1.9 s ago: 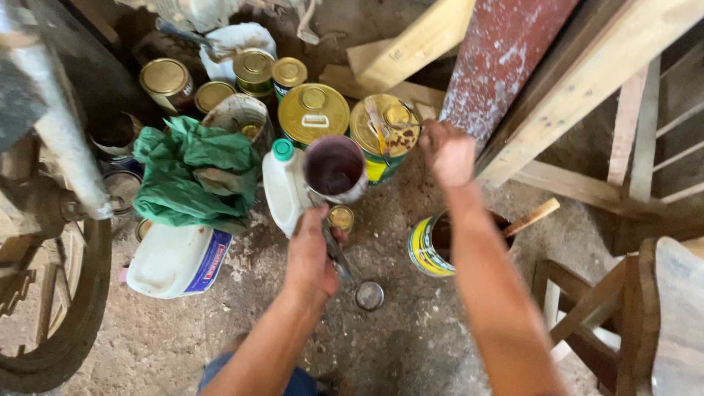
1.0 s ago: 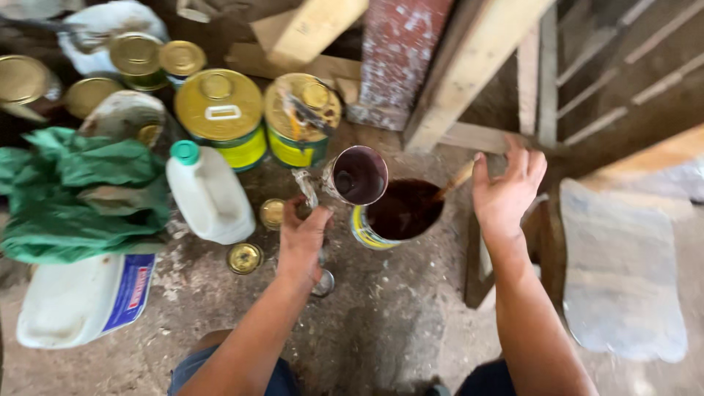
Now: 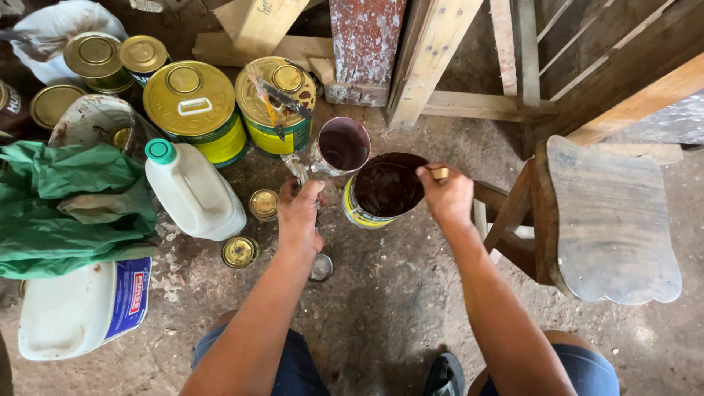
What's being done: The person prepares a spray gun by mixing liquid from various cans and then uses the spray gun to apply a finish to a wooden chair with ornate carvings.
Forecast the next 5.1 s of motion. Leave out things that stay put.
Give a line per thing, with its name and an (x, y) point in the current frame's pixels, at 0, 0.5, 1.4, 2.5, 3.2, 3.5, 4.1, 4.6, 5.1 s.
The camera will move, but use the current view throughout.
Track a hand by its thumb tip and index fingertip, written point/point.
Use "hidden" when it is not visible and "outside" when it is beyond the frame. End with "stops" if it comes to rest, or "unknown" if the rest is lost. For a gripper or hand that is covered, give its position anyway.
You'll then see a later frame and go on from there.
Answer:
metal spray gun with paint cup: (319, 165) (308, 157) (322, 165) (336, 164) (334, 163) (335, 158) (333, 160) (323, 172) (302, 178)
open green and yellow paint can: (382, 191) (382, 191) (397, 177) (407, 160) (407, 160) (407, 160) (407, 162) (399, 181) (388, 169)
wooden stirring stick: (433, 174) (413, 199) (413, 199) (420, 165) (448, 151) (448, 182) (428, 197) (432, 184) (469, 158)
left hand: (319, 183)/(309, 174) (311, 174)/(303, 171) (320, 181)/(315, 179) (331, 178)/(327, 178) (330, 179)/(326, 174) (332, 174)/(329, 173) (330, 174)/(328, 175) (321, 182)/(320, 184) (299, 195)/(292, 194)
right hand: (419, 169)/(428, 169) (382, 209)/(385, 220) (427, 195)/(420, 191) (416, 180)/(419, 176) (436, 157)/(434, 150) (431, 186)/(430, 176) (410, 193)/(416, 180) (414, 189)/(418, 172) (438, 170)/(433, 155)

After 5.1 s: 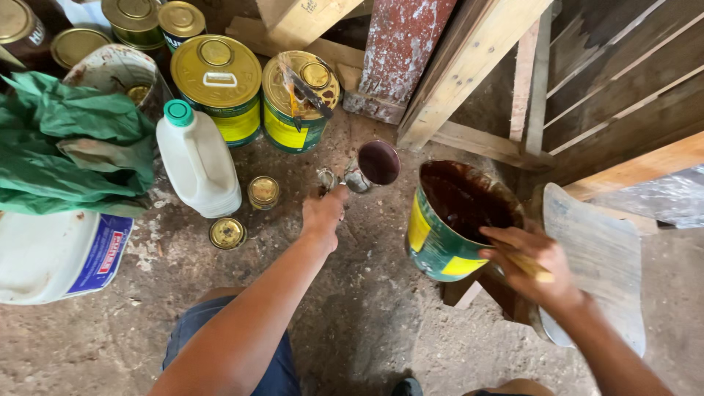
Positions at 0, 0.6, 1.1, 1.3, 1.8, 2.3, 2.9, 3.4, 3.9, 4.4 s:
metal spray gun with paint cup: (354, 179) (367, 200) (369, 197) (368, 191) (373, 190) (365, 191) (364, 189) (353, 171) (351, 175) (342, 172)
open green and yellow paint can: (461, 222) (476, 223) (485, 215) (486, 211) (498, 205) (492, 194) (491, 191) (462, 187) (401, 179) (392, 191)
wooden stirring stick: (517, 259) (570, 247) (575, 211) (577, 206) (587, 198) (578, 180) (571, 175) (552, 201) (425, 198) (420, 190)
left hand: (345, 191)/(335, 186) (354, 206)/(346, 209) (359, 206)/(337, 206) (356, 199)/(341, 200) (360, 199)/(347, 199) (355, 201)/(348, 204) (354, 198)/(344, 202) (340, 182)/(338, 189) (343, 192)/(339, 188) (333, 191)/(330, 192)
right hand: (478, 251)/(483, 236) (517, 258)/(513, 229) (534, 235)/(529, 210) (533, 230)/(527, 205) (541, 227)/(538, 199) (535, 213)/(524, 184) (534, 209)/(519, 181) (502, 219)/(499, 192) (411, 194)/(413, 191) (414, 197)/(419, 186)

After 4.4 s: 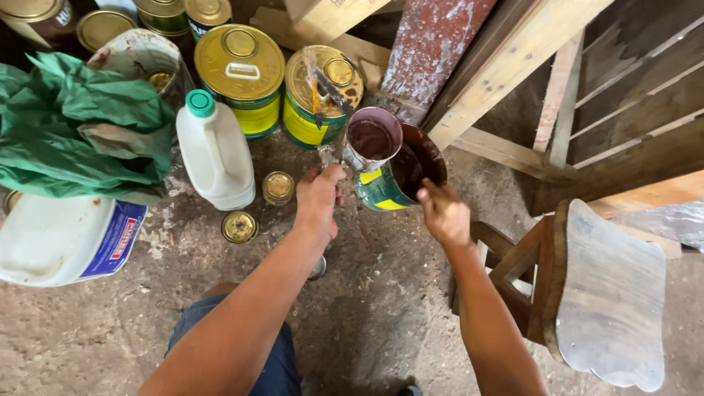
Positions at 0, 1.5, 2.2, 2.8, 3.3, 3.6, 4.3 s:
metal spray gun with paint cup: (352, 154) (388, 273) outside outside outside outside outside
wooden stirring stick: (427, 187) (558, 263) (558, 263) hidden hidden hidden hidden
round metal spray cup lid: (318, 267) outside outside outside outside outside outside
left hand: (340, 171)/(337, 172) (371, 281)/(370, 280) outside outside outside outside outside
right hand: (420, 193)/(427, 182) (457, 389)/outside outside outside outside outside outside

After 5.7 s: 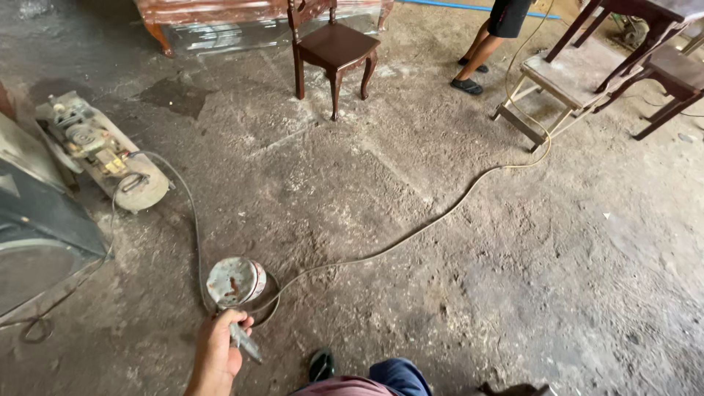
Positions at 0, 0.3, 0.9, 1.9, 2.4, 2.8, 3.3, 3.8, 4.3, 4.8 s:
metal spray gun with paint cup: (233, 305) (274, 264) (307, 256) (316, 246) (312, 242) (354, 201) (386, 189) (379, 195) (385, 191) (387, 185)
round metal spray cup lid: (233, 280) (267, 243) (297, 237) (312, 224) (303, 219) (344, 180) (389, 162) (372, 170) (380, 166) (384, 156)
left hand: (238, 311)/(238, 309) (279, 269)/(280, 271) (317, 259)/(313, 255) (325, 254)/(319, 253) (322, 251)/(320, 252) (368, 210)/(363, 211) (402, 192)/(394, 197) (389, 198)/(390, 204) (393, 194)/(395, 201) (397, 188)/(400, 197)
right hand: (439, 379)/(441, 375) (450, 325)/(452, 321) (432, 223)/(427, 214) (445, 219)/(441, 212) (451, 219)/(446, 213) (434, 215)/(428, 206) (408, 233)/(401, 225) (408, 232)/(404, 228) (412, 230)/(408, 224) (413, 225)/(410, 222)

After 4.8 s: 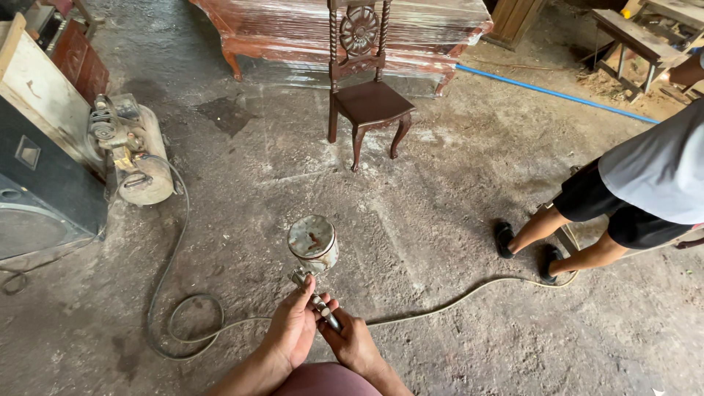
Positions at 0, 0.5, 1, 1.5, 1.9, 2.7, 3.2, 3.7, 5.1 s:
metal spray gun with paint cup: (308, 270) (308, 269) (311, 269) (310, 270) (303, 273) (304, 273) (303, 274) (296, 276) outside
round metal spray cup lid: (311, 236) (311, 234) (315, 236) (314, 234) (305, 236) (306, 237) (304, 238) (295, 240) outside
left hand: (307, 280)/(316, 289) (311, 279)/(319, 286) (314, 281)/(321, 288) (313, 281)/(320, 292) (309, 283)/(317, 290) (307, 283)/(317, 292) (307, 283)/(315, 293) (300, 286)/(308, 296) outside
right hand: (322, 328)/(325, 321) (320, 328)/(322, 319) (321, 329)/(323, 321) (322, 330)/(326, 323) (319, 332)/(321, 323) (320, 334)/(324, 330) (320, 335)/(322, 328) (315, 336)/(318, 331) (114, 356)/(109, 335)

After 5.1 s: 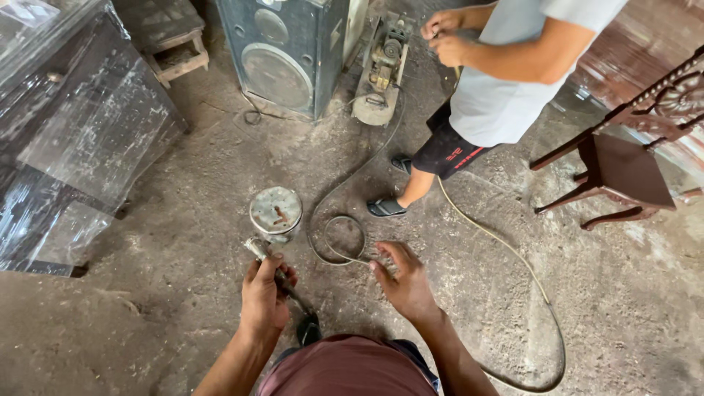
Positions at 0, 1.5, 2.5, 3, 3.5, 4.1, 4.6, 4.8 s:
metal spray gun with paint cup: (268, 240) (171, 321) (318, 244) (401, 222) (433, 220) (432, 221) (434, 223) (445, 234)
round metal spray cup lid: (275, 210) (157, 289) (317, 204) (414, 174) (458, 163) (455, 162) (459, 162) (467, 178)
air hose with metal coupler: (528, 270) (351, 258) (451, 370) outside (432, 394) (480, 331) stops
left hand: (277, 257)/(275, 261) (189, 333)/(194, 329) (323, 258)/(324, 265) (403, 232)/(402, 232) (435, 224)/(429, 236) (434, 225)/(430, 232) (437, 228)/(434, 235) (447, 240)/(438, 252)
right hand: (375, 265)/(381, 249) (321, 294)/(328, 289) (518, 346)/(510, 344) outside/(550, 393) (456, 360)/(479, 342) (433, 342)/(458, 326) (436, 335)/(452, 325) (437, 337)/(452, 326)

